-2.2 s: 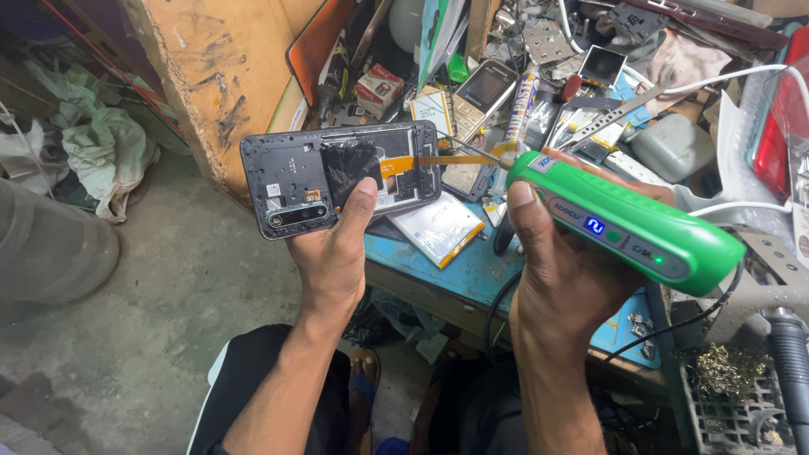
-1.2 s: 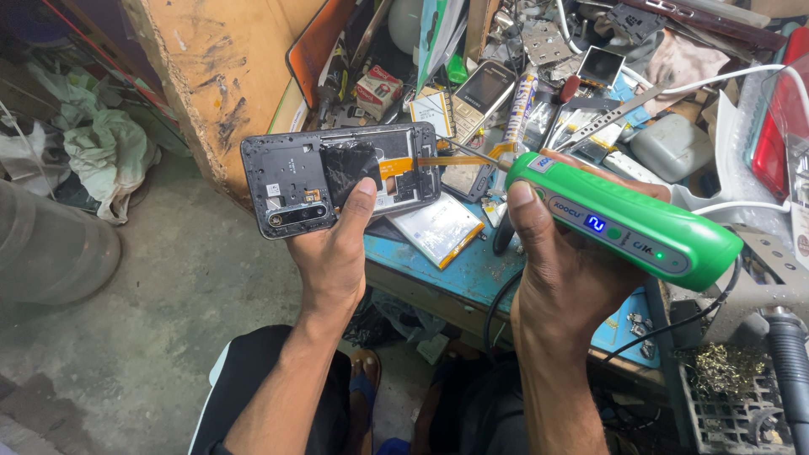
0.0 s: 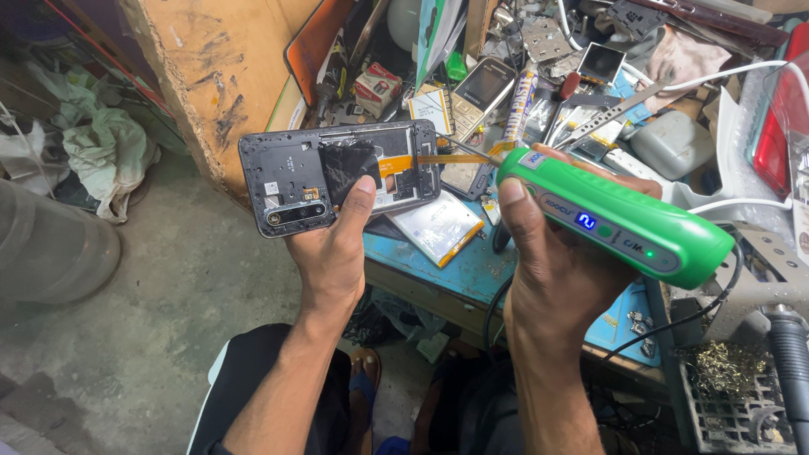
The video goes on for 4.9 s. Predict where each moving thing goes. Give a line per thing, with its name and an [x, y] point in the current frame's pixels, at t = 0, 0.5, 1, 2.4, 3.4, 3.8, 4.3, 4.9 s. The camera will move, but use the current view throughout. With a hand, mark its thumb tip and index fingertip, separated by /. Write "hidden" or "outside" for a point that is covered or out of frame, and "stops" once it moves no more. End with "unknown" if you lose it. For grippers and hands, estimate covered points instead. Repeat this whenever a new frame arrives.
opened black smartphone with orange ribbon cable: [339, 176] [339, 175] [338, 175] [337, 175] [339, 175] [339, 175] [337, 177] [322, 159]
left hand: [367, 188]/[342, 159] [368, 188]/[341, 159] [367, 187]/[340, 156] [365, 187]/[340, 158] [366, 187]/[339, 156] [365, 187]/[340, 155] [365, 188]/[339, 158] [335, 179]/[328, 141]
right hand: [511, 183]/[583, 169] [518, 185]/[588, 172] [515, 186]/[587, 175] [514, 185]/[591, 184] [515, 185]/[598, 174] [515, 183]/[596, 173] [519, 184]/[600, 172] [546, 195]/[581, 158]

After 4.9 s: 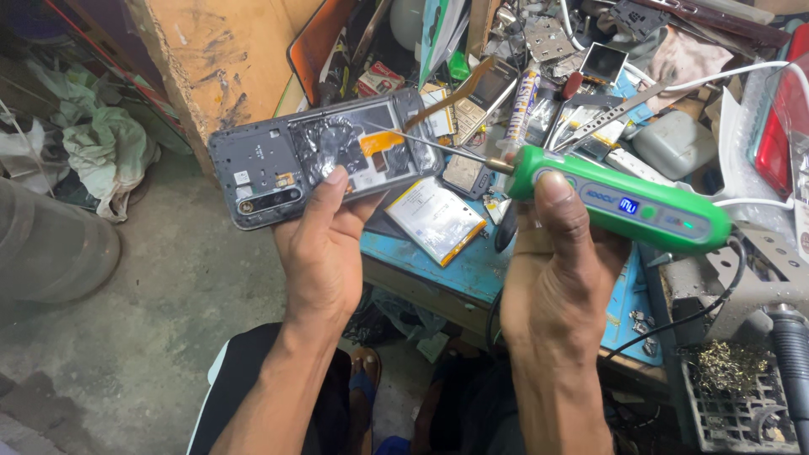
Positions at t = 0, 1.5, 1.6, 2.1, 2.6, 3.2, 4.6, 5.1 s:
opened black smartphone with orange ribbon cable: [326, 157] [421, 217] [397, 191] [374, 198] [382, 212] [375, 206] [348, 204] [346, 204]
green electric glue remover tool: [616, 202] [608, 204] [617, 214] [598, 217] [616, 222] [611, 221] [598, 212] [609, 209]
left hand: [339, 177]/[332, 139] [408, 216]/[405, 144] [385, 196]/[372, 135] [364, 175]/[335, 128] [377, 185]/[345, 117] [367, 175]/[331, 113] [341, 176]/[332, 113] [341, 176]/[332, 111]
right hand: [552, 195]/[586, 158] [524, 191]/[574, 155] [520, 200]/[600, 168] [503, 205]/[576, 175] [519, 195]/[584, 186] [512, 198]/[581, 182] [527, 200]/[583, 162] [532, 200]/[601, 158]

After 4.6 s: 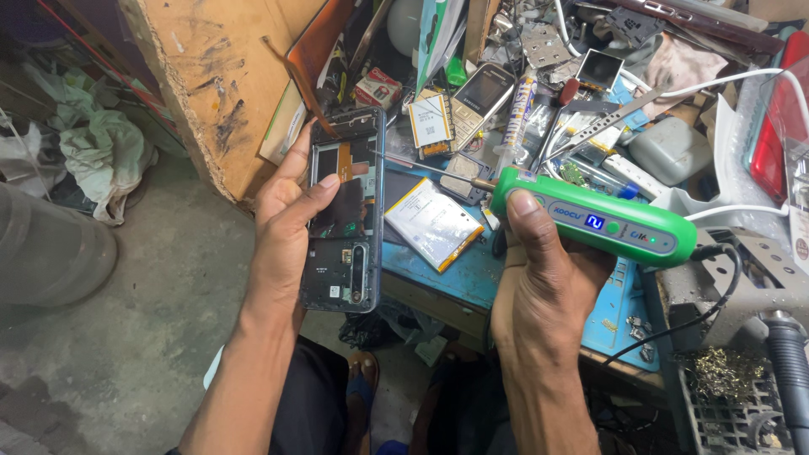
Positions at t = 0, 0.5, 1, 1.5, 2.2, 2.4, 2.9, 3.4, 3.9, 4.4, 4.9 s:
green electric glue remover tool: [592, 216] [602, 213] [611, 211] [609, 209] [607, 204] [608, 204] [608, 203] [601, 201] [597, 200] [606, 199] [610, 199]
right hand: [521, 204]/[577, 166] [525, 205]/[594, 162] [531, 205]/[582, 175] [530, 207]/[572, 172] [533, 207]/[565, 179] [533, 207]/[564, 180] [535, 208]/[557, 186] [531, 215]/[547, 195] [532, 216]/[535, 207] [541, 209]/[547, 199] [540, 211]/[549, 198]

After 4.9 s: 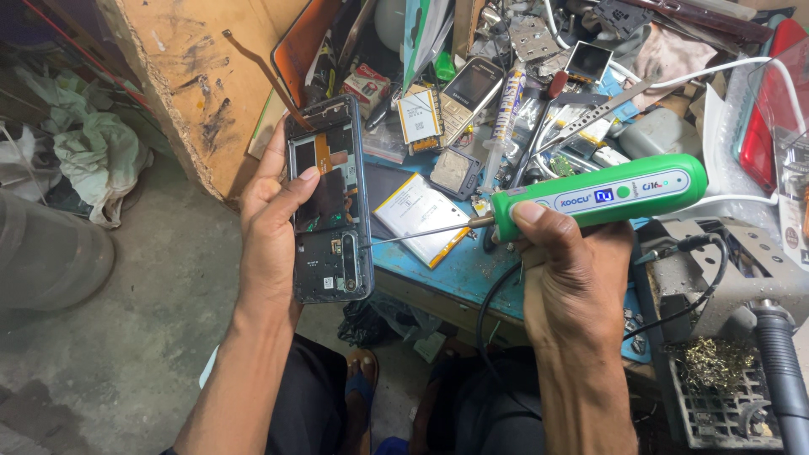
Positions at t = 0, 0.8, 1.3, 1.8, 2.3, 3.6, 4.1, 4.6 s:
opened black smartphone with orange ribbon cable: [329, 200] [330, 200] [332, 202] [335, 203] [334, 203] [365, 217] [375, 217] [377, 210]
green electric glue remover tool: [598, 193] [606, 193] [606, 195] [612, 196] [604, 193] [600, 201] [597, 214] [621, 224]
left hand: [318, 173]/[304, 109] [320, 173]/[306, 108] [324, 174]/[308, 107] [325, 177]/[310, 107] [326, 176]/[310, 107] [370, 183]/[362, 157] [376, 183]/[368, 185] [370, 170]/[364, 176]
right hand: [529, 207]/[538, 194] [535, 203]/[551, 185] [534, 203]/[558, 178] [539, 200]/[564, 179] [534, 210]/[545, 195] [526, 201]/[579, 162] [506, 211]/[572, 186] [519, 211]/[580, 194]

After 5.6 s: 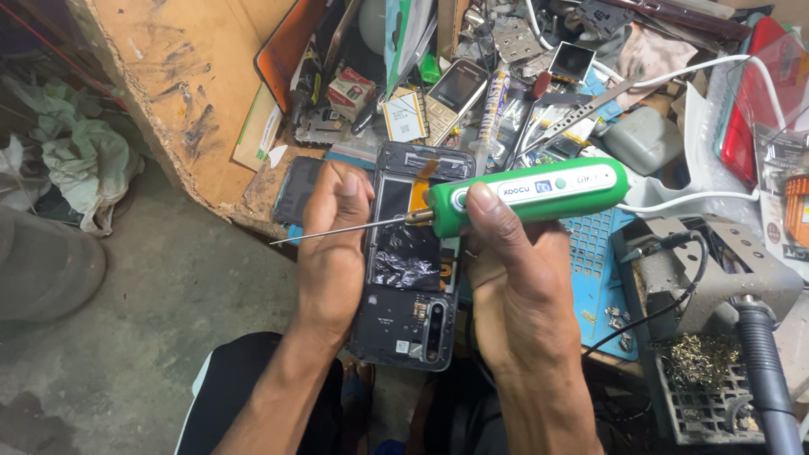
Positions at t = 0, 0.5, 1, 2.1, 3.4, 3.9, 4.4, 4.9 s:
opened black smartphone with orange ribbon cable: [412, 253] [431, 259] [470, 243] [379, 200] [372, 222] [372, 225] [373, 228] [331, 226]
green electric glue remover tool: [527, 195] [548, 197] [600, 196] [616, 208] [596, 216] [579, 217] [493, 212] [396, 278]
left hand: [348, 174]/[368, 205] [349, 171]/[367, 199] [338, 170]/[320, 145] [357, 201]/[347, 136] [377, 200]/[344, 153] [368, 205]/[306, 133] [366, 192]/[388, 172] [332, 173]/[340, 194]
right hand: [484, 194]/[481, 178] [496, 195]/[484, 184] [541, 180]/[540, 161] [542, 195]/[586, 160] [509, 207]/[568, 171] [494, 211]/[541, 180] [432, 222]/[459, 178] [453, 284]/[399, 221]

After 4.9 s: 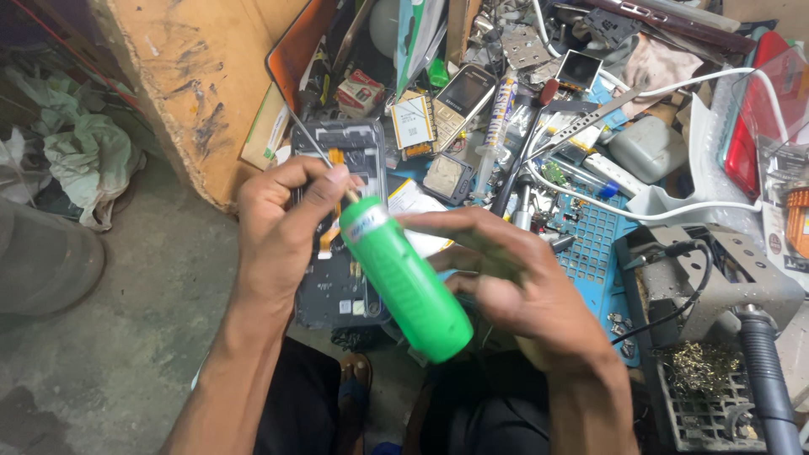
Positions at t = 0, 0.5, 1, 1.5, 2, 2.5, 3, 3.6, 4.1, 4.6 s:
opened black smartphone with orange ribbon cable: [341, 225] [364, 210] [370, 214] [369, 224] stops
green electric glue remover tool: [404, 278] [451, 271] [475, 280] [443, 305] [440, 311] [435, 314] [431, 316] [439, 314] [437, 317] [449, 312]
left hand: [344, 172]/[351, 193] [371, 179]/[347, 127] [378, 194]/[339, 120] [378, 201]/[343, 130] [375, 200]/[353, 153] stops
right hand: [469, 283]/[411, 221] [432, 235]/[432, 199] [453, 229]/[468, 198] [414, 246]/[422, 232] [409, 255]/[425, 237] [406, 260]/[423, 239] [396, 252]/[410, 238] [406, 250]/[420, 238] [405, 250]/[414, 240] [417, 242]/[429, 241]

